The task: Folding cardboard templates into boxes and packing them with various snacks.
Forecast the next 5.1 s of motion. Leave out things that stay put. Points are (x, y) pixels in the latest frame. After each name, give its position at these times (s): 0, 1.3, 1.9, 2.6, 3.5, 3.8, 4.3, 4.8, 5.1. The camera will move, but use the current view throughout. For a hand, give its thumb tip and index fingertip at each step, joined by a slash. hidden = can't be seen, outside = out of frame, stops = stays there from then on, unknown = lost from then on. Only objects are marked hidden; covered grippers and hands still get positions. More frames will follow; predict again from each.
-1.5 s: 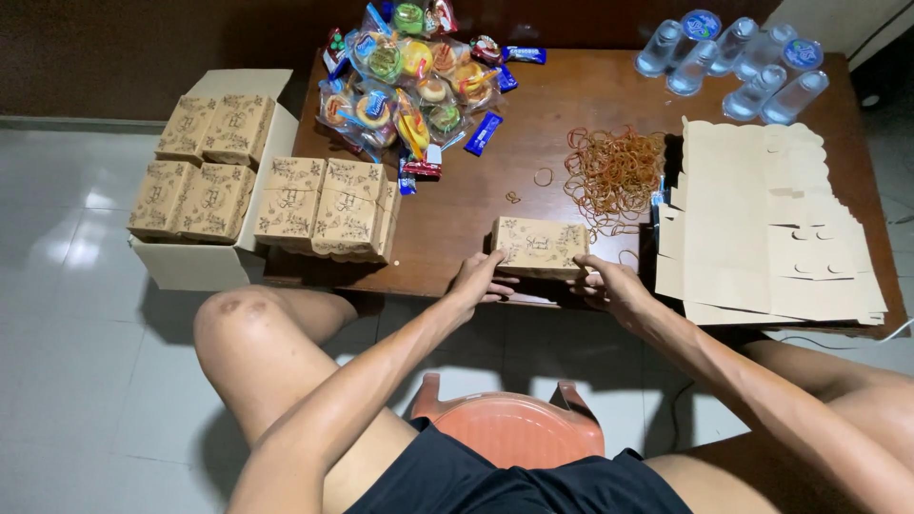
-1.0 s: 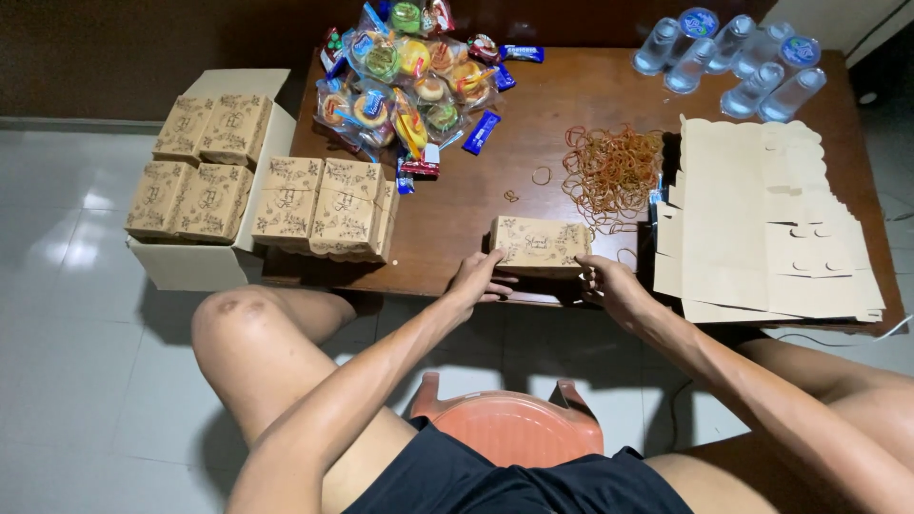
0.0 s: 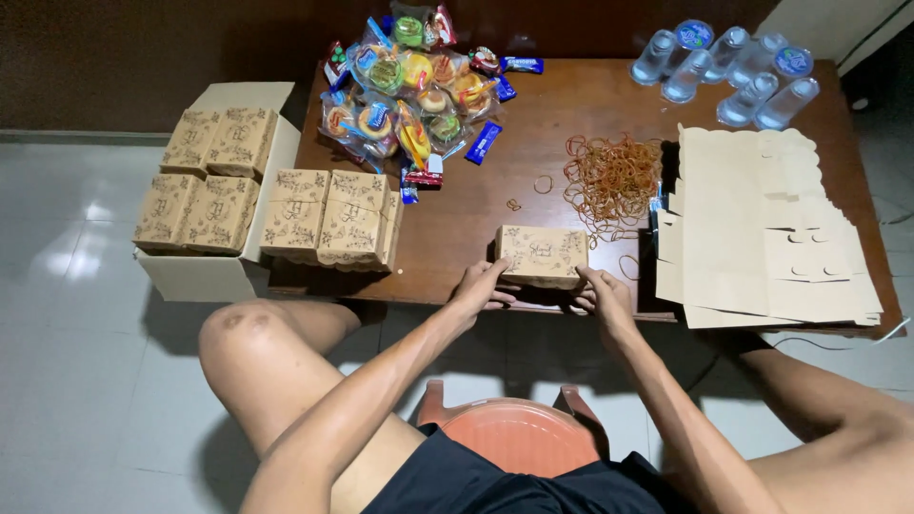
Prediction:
brown printed snack box: (543, 256) (543, 254) (543, 252) (543, 254) (533, 263) (546, 266) (543, 320) (530, 326) (515, 310)
left hand: (510, 260)/(502, 270) (498, 265)/(500, 251) (499, 266)/(501, 257) (502, 270)/(500, 258) (496, 277)/(493, 268) (517, 289)/(504, 276) (526, 316)/(506, 272) (527, 316)/(511, 276) (512, 298)/(491, 269)
right hand: (578, 268)/(579, 281) (575, 268)/(596, 268) (576, 268)/(596, 269) (575, 270)/(585, 269) (557, 260)/(573, 267) (564, 267)/(580, 260) (552, 295)/(548, 289) (541, 293)/(534, 281) (578, 263)/(579, 260)

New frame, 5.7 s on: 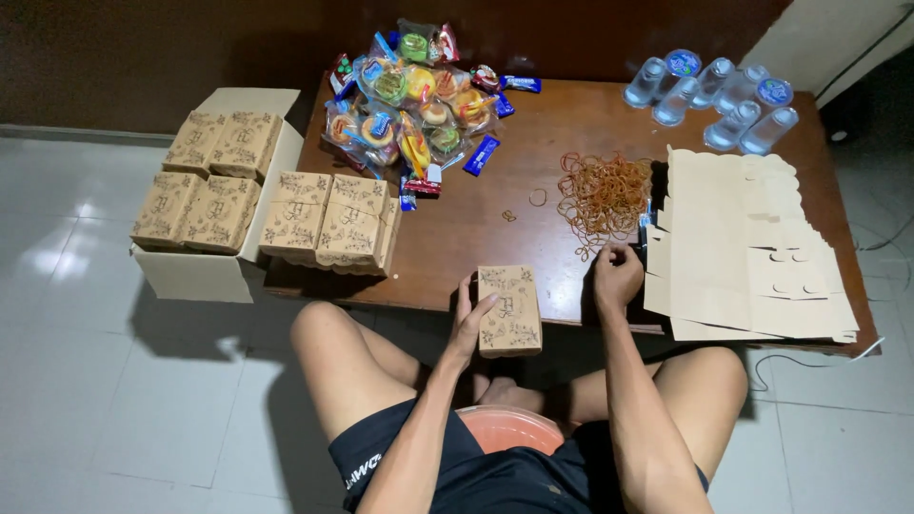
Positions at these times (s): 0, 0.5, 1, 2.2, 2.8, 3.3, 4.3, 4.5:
brown printed snack box: (508, 310) (517, 333) (521, 357) (521, 372) (521, 382) (519, 379) (518, 378) (511, 372)
thin rubber band: (614, 250) (551, 274) (551, 296) hidden (536, 331) (534, 333) stops
left hand: (505, 293)/(483, 269) (508, 303)/(499, 277) (511, 325)/(505, 293) (521, 344)/(534, 322) (528, 347)/(538, 339) (530, 352)/(540, 334) (532, 342)/(524, 325) (520, 335)/(515, 326)
right hand: (606, 248)/(607, 250) (565, 275)/(566, 273) (559, 301)/(556, 298) (532, 309)/(526, 320) (544, 318)/(538, 335) (530, 317)/(526, 322) (544, 326)/(538, 327) (545, 327)/(541, 325)

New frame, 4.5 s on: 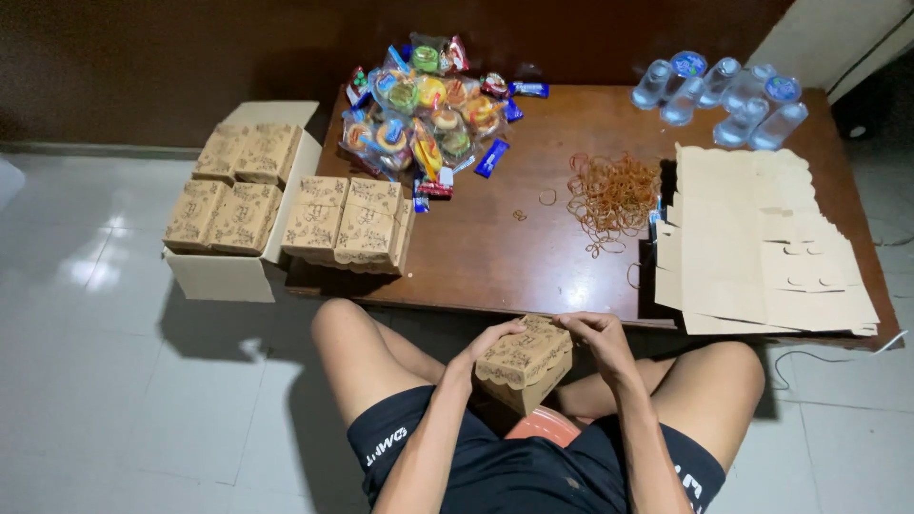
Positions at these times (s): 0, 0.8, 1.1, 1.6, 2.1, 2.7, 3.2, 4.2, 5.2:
brown printed snack box: (524, 361) (506, 342) (506, 329) (511, 319) (531, 315) (541, 310) (543, 301) (545, 289) (542, 284)
thin rubber band: (540, 327) (517, 309) (512, 304) (513, 303) (532, 299) (542, 299) (546, 289) (549, 275) (550, 273)
left hand: (532, 326)/(528, 319) (500, 308)/(495, 290) (498, 301)/(478, 278) (499, 297)/(478, 267) (514, 300)/(497, 268) (538, 324)/(513, 291) (530, 315)/(508, 288) stops
right hand: (556, 316)/(553, 315) (544, 323)/(539, 307) (541, 327)/(535, 314) (519, 324)/(534, 312) (537, 313)/(541, 299) (550, 305)/(549, 300) (555, 293)/(546, 291) (556, 288)/(557, 284) (532, 309)/(570, 289)

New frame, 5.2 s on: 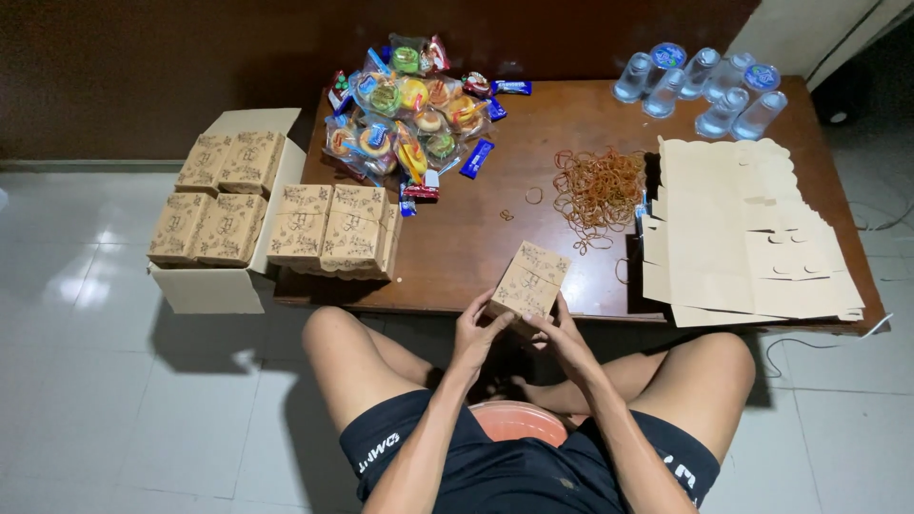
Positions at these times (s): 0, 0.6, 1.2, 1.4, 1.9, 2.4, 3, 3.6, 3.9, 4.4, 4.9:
brown printed snack box: (528, 284) (530, 282) (526, 284) (523, 287) (501, 287) (364, 213) (277, 208) stops
thin rubber band: (536, 273) (535, 272) (531, 275) (530, 281) (508, 281) (367, 205) (277, 195) stops
left hand: (513, 312)/(495, 287) (511, 319)/(494, 293) (511, 305)/(492, 291) (505, 305)/(484, 289) (482, 295)/(458, 284) (341, 248)/(311, 251) (263, 233)/(240, 239) (268, 235)/(251, 240) (265, 276)/(245, 292) (503, 312)/(501, 295) (491, 306)/(490, 295)
right hand: (519, 309)/(557, 288) (533, 313)/(544, 323) (521, 317)/(532, 327) (510, 318)/(519, 331) (550, 292)/(538, 311) (536, 307)/(539, 310) (533, 309)/(537, 311) (535, 310)/(538, 312) (540, 309)/(542, 313) (619, 289)/(645, 279) (633, 287)/(667, 271)

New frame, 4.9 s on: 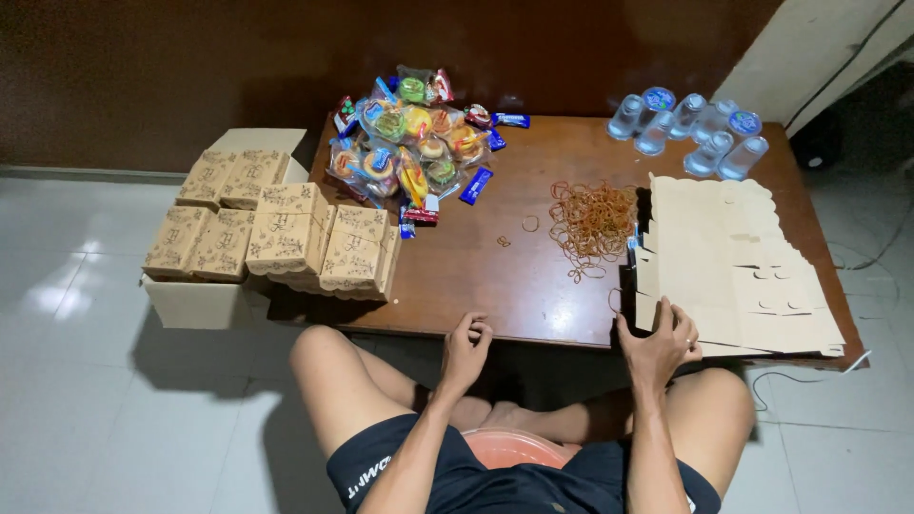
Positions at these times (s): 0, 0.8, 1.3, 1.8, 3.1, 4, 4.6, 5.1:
flat cardboard box template: (710, 266) (655, 254) (541, 272) (521, 270) (523, 279) (541, 278) (540, 272) (533, 272)
left hand: (487, 329)/(486, 318) (483, 335)/(482, 324) (498, 318)/(490, 320) (485, 297)/(472, 306) (495, 314)/(469, 301) (492, 321)/(487, 321) (498, 325)/(495, 326) (502, 326)/(498, 328)
right hand: (626, 315)/(659, 300) (636, 309)/(634, 299) (506, 336)/(500, 324) (502, 349)/(499, 326) (498, 347)/(496, 344) (511, 342)/(511, 317) (515, 332)/(518, 322) (508, 337)/(508, 330)

